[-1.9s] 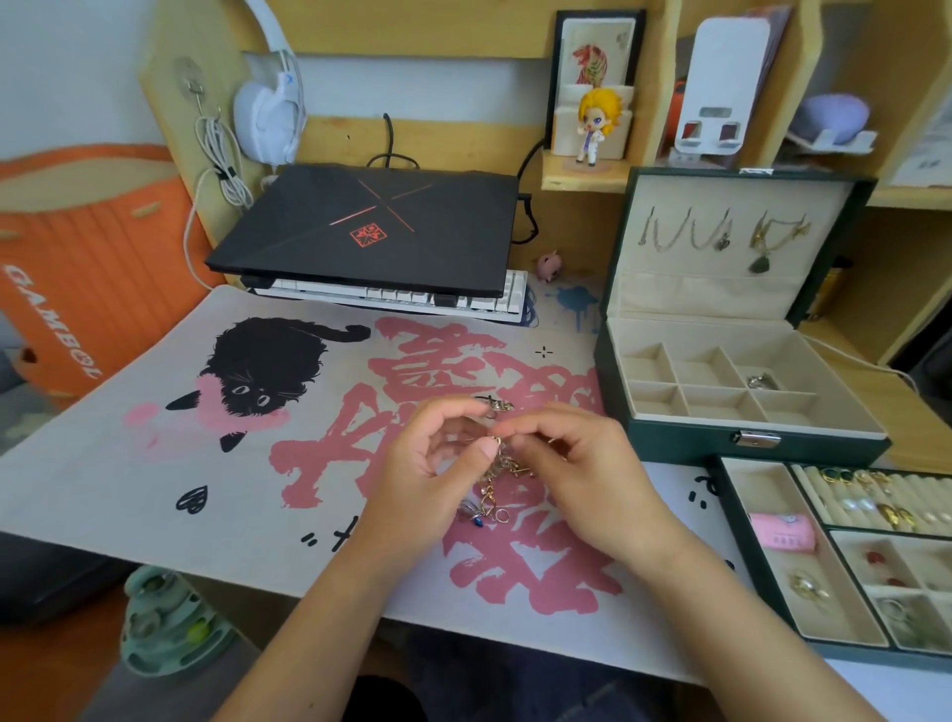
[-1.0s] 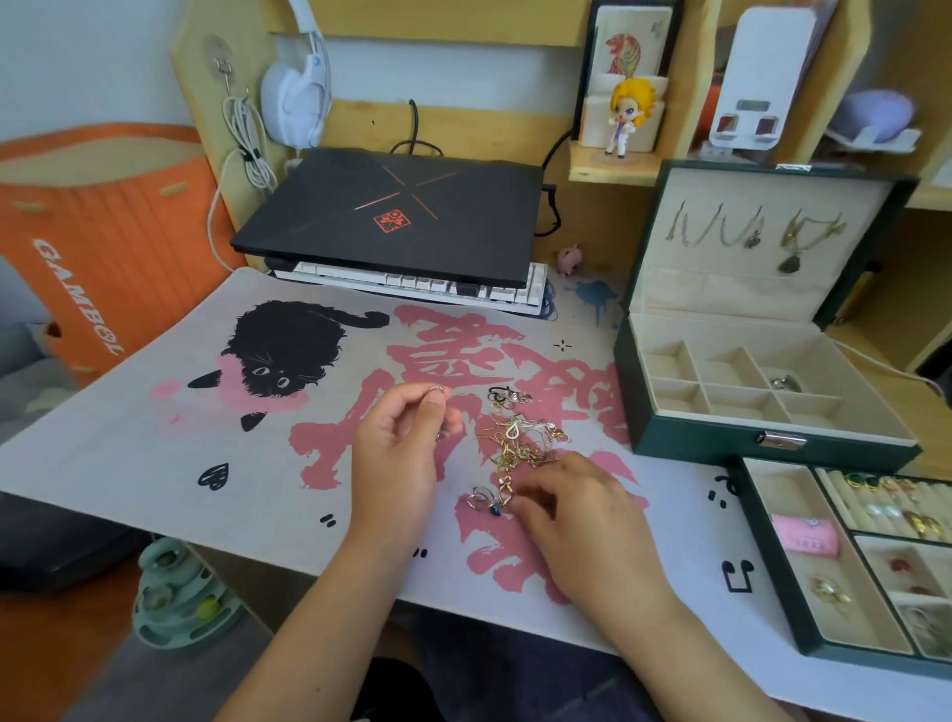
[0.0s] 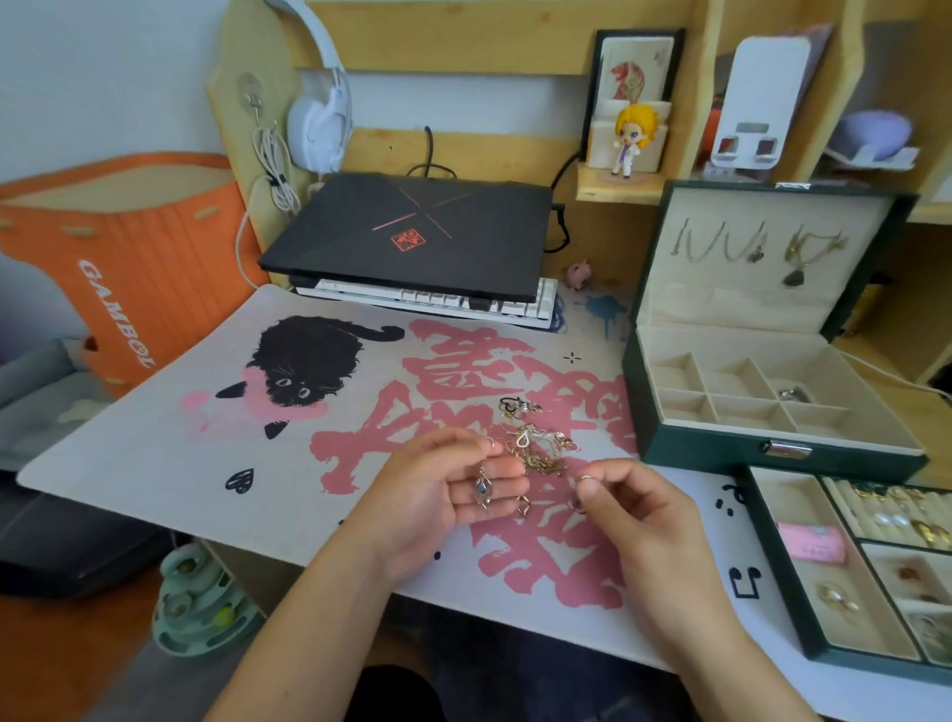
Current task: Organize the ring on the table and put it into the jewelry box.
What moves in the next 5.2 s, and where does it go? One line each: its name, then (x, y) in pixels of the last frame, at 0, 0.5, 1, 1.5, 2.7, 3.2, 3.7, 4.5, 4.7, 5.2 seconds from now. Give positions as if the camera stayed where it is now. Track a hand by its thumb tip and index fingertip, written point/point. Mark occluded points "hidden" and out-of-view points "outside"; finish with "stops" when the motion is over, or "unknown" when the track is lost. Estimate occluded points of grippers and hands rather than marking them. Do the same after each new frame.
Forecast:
green jewelry tray: (867, 570) (867, 570) (867, 570) (867, 570) (873, 563) (779, 535) stops
diamond-shaped gem earring: (483, 488) (555, 507) (737, 535) hidden (802, 419) stops
diamond-shaped gem earring: (577, 499) (673, 547) (793, 556) hidden (809, 420) stops
left hand: (493, 445)/(504, 450) (573, 465)/(587, 481) (804, 495)/(813, 512) (503, 393)/(528, 387) (486, 423)/(507, 420) (482, 422)/(505, 417) (457, 385)/(480, 374) (442, 387)/(470, 380) (442, 388)/(472, 383) (458, 380)/(481, 373)
right hand: (578, 481)/(573, 488) (668, 489)/(683, 503) (798, 505)/(761, 498) (828, 409)/(820, 413) (714, 491)/(716, 487) (661, 452)/(660, 460) (602, 401)/(569, 398) (540, 401)/(533, 401) (552, 380)/(544, 391) (535, 375)/(534, 387)

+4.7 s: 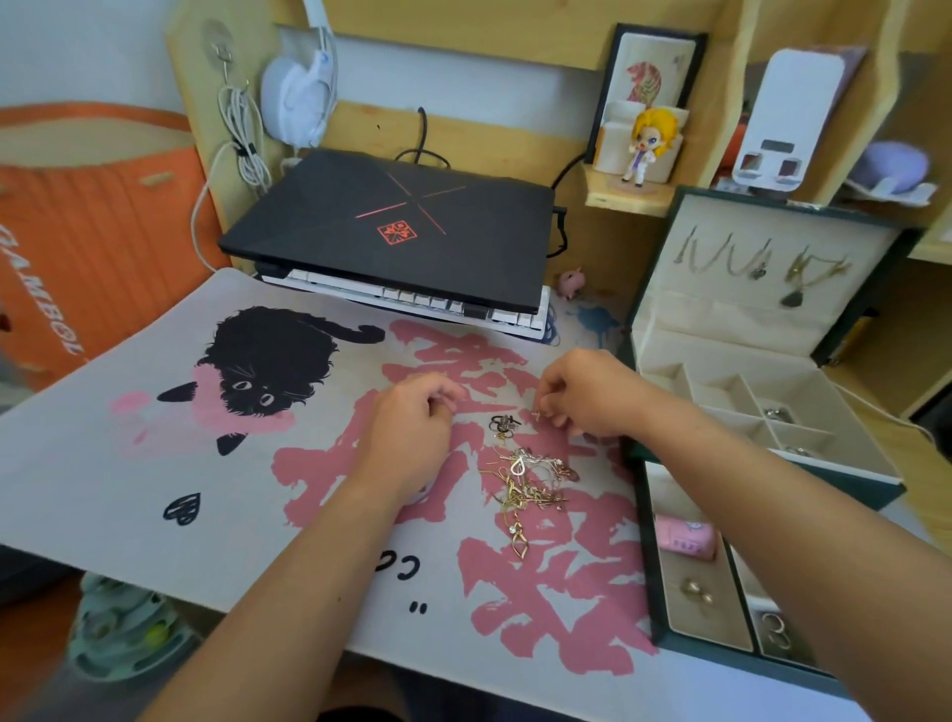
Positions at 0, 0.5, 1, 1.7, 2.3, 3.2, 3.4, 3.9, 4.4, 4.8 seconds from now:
black clover earring: hidden (529, 411) (491, 397) (501, 413) (480, 379) (442, 376) (439, 374) (442, 376) (440, 393) (439, 407)
left hand: (429, 402)/(463, 399) (448, 396)/(476, 390) (496, 406)/(489, 363) (499, 411)/(479, 346) (481, 383)/(492, 385) (444, 368)/(453, 378) (443, 368)/(454, 379) (448, 372)/(458, 385) (439, 414)/(445, 425) (432, 412)/(437, 424)
right hand: (550, 399)/(541, 411) (534, 395)/(532, 407) (490, 375)/(484, 383) (504, 359)/(493, 367) (490, 361)/(480, 369) (518, 424)/(511, 428) (525, 411)/(523, 414) (531, 385)/(512, 396) (509, 414)/(491, 408) (511, 409)/(503, 409)

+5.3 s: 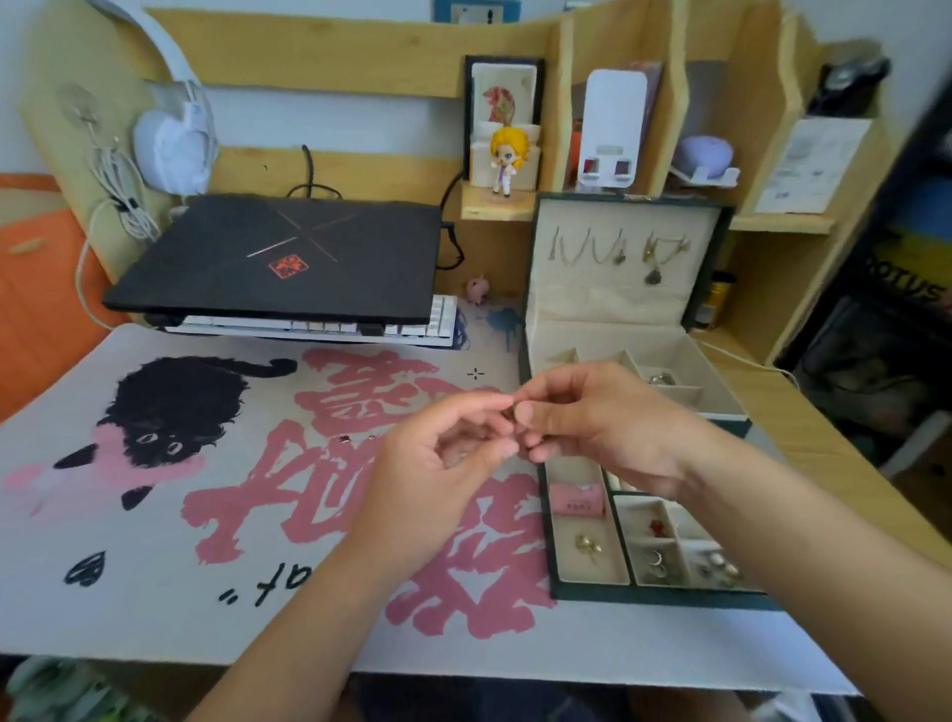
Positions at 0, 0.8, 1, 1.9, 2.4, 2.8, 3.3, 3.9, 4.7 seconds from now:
small dark metal earring: (513, 415) (561, 438) (558, 440) (571, 474) stops
left hand: (506, 446)/(514, 399) (553, 416)/(576, 421) (559, 419)/(576, 422) (553, 440)/(573, 451) (293, 431)/(314, 429) (350, 428)/(358, 429) (353, 448)/(343, 459) (346, 412)/(354, 424) (311, 398)/(324, 417)
right hand: (515, 418)/(503, 415) (605, 441)/(584, 429) (592, 433)/(582, 433) (658, 421)/(643, 429) (504, 421)/(484, 423) (492, 426)/(472, 437) (436, 437)/(425, 443) (377, 436)/(350, 389) (446, 438)/(432, 443)

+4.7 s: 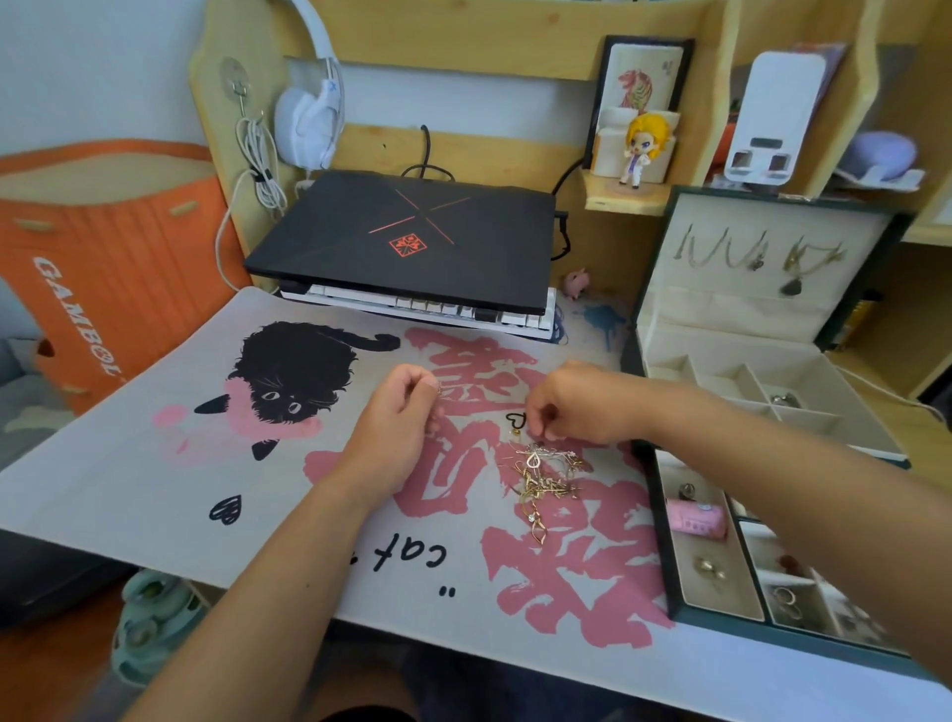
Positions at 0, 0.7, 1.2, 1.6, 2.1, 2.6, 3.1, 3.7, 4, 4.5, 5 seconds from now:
black clover earring: (451, 407) (443, 404) (447, 407) (446, 408) (449, 404) (607, 426) (688, 458) (752, 489) (760, 513) (771, 549) (748, 569)
black clover earring: hidden hidden (534, 441) (536, 436) (575, 391) (625, 413) (716, 471) (783, 497) (858, 513) outside (831, 572)
left hand: (429, 377)/(438, 397) (428, 395)/(440, 388) (436, 402)/(450, 391) (436, 400)/(458, 387) (438, 395)/(464, 391) (621, 438)/(629, 424) (684, 458)/(702, 437) (756, 497)/(784, 468) (767, 543)/(797, 513) (770, 560)/(800, 533) (755, 539)/(804, 543)
right hand: (551, 433)/(537, 437) (538, 441)/(529, 443) (543, 437)/(528, 446) (545, 434)/(539, 439) (583, 393)/(584, 391) (628, 418)/(601, 414) (714, 447)/(704, 453) (779, 514)/(772, 493) (813, 542)/(807, 533) outside (834, 543)/(842, 552)

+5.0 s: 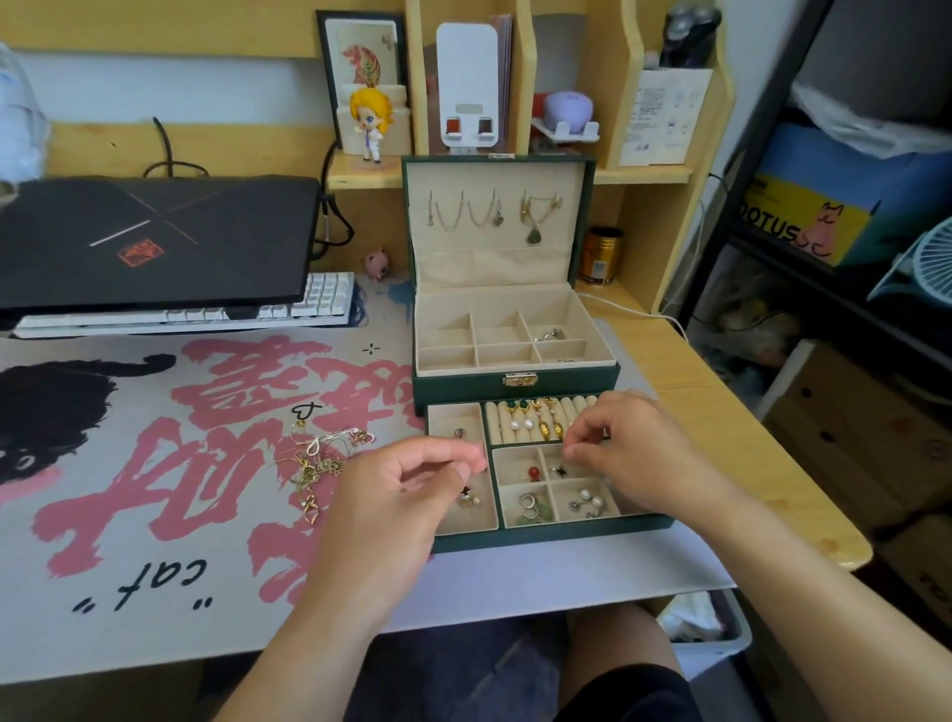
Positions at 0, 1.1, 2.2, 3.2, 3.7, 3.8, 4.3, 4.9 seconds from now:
black clover earring: (466, 490) hidden (559, 471) stops
small gold earring: (300, 423) (300, 423) hidden hidden (281, 391) (258, 389) (240, 384) (287, 410)
left hand: (462, 463)/(487, 455) (456, 425)/(482, 420) (271, 428)/(289, 406) (187, 436)/(216, 426) (195, 428)/(227, 408) (196, 416)/(223, 392) (205, 421)/(239, 420) (211, 429)/(227, 435)
right hand: (561, 446)/(565, 452) (583, 449)/(573, 449) (538, 410)/(523, 418) (310, 413)/(309, 416) (271, 383)/(283, 396) (244, 379)/(257, 393) (232, 371)/(233, 379) (287, 400)/(279, 408)

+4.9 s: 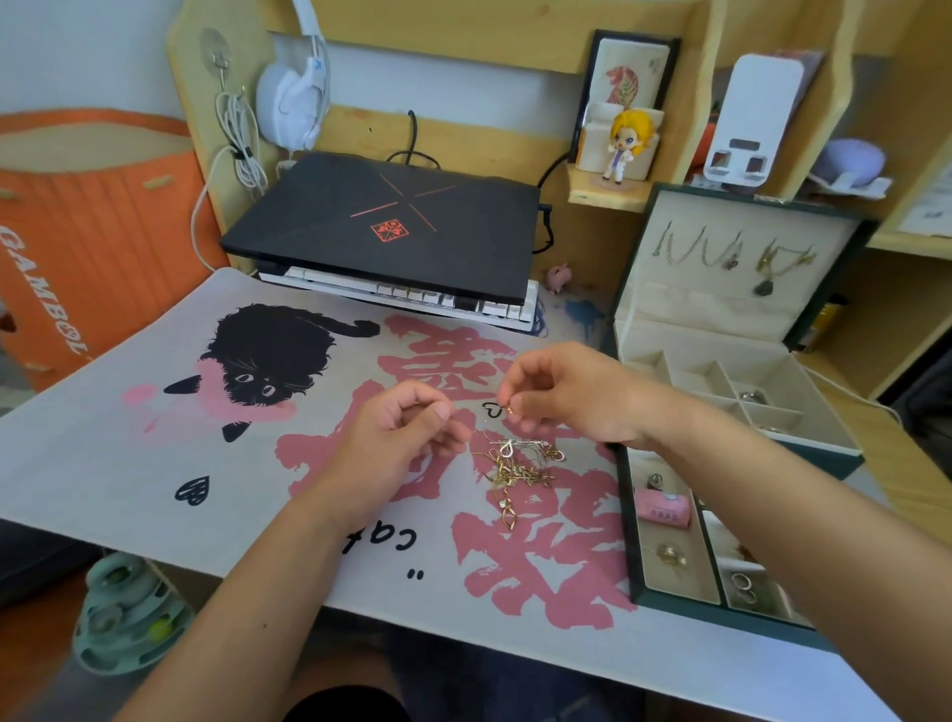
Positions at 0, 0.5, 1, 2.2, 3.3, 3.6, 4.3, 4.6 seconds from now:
tangle of gold earrings: (518, 470) (505, 476) (503, 497) stops
gold dangling earring: hidden hidden hidden (518, 464) (552, 388) (611, 415) (865, 581) (941, 572)
left hand: (439, 409)/(451, 419) (429, 400)/(441, 413) (431, 405)/(446, 415) (432, 407)/(444, 416) (491, 393)/(502, 405) (598, 418)/(608, 433) (858, 493)/(852, 513) (938, 507)/(937, 522)
right hand: (515, 402)/(505, 407) (559, 489)/(494, 467) (550, 455)/(520, 446) (513, 466)/(528, 462) (554, 367)/(540, 372) (621, 386)/(608, 393) (894, 488)/(789, 514) outside/(923, 562)

